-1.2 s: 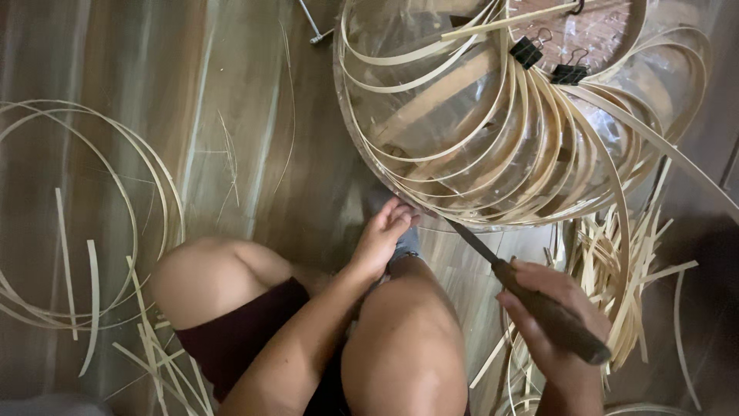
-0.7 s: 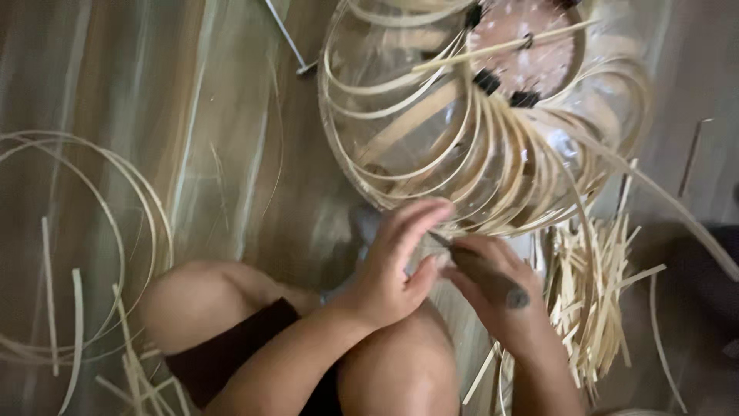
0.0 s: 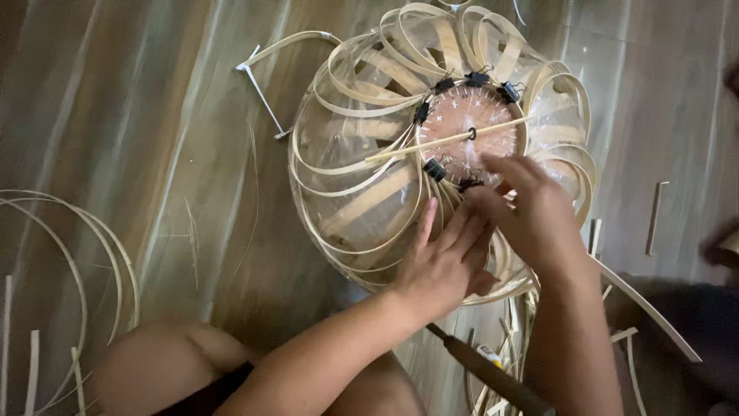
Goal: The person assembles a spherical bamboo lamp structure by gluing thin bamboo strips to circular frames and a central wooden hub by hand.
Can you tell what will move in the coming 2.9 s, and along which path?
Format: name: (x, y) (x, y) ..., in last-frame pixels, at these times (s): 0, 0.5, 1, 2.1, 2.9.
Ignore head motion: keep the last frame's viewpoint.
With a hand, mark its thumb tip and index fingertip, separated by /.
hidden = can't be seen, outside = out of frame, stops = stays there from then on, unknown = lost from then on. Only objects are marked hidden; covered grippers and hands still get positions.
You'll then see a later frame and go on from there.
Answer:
long knife with dark handle: (479, 365) (479, 365) (479, 365) (415, 372) (376, 337)
left hand: (490, 278)/(489, 222) (498, 276)/(493, 220) (501, 274)/(495, 219) (417, 389)/(437, 385) (395, 358)/(391, 330)
right hand: (478, 192)/(483, 159) (477, 188)/(478, 174) (473, 189)/(476, 167) outside/(520, 402) (431, 320)/(417, 302)

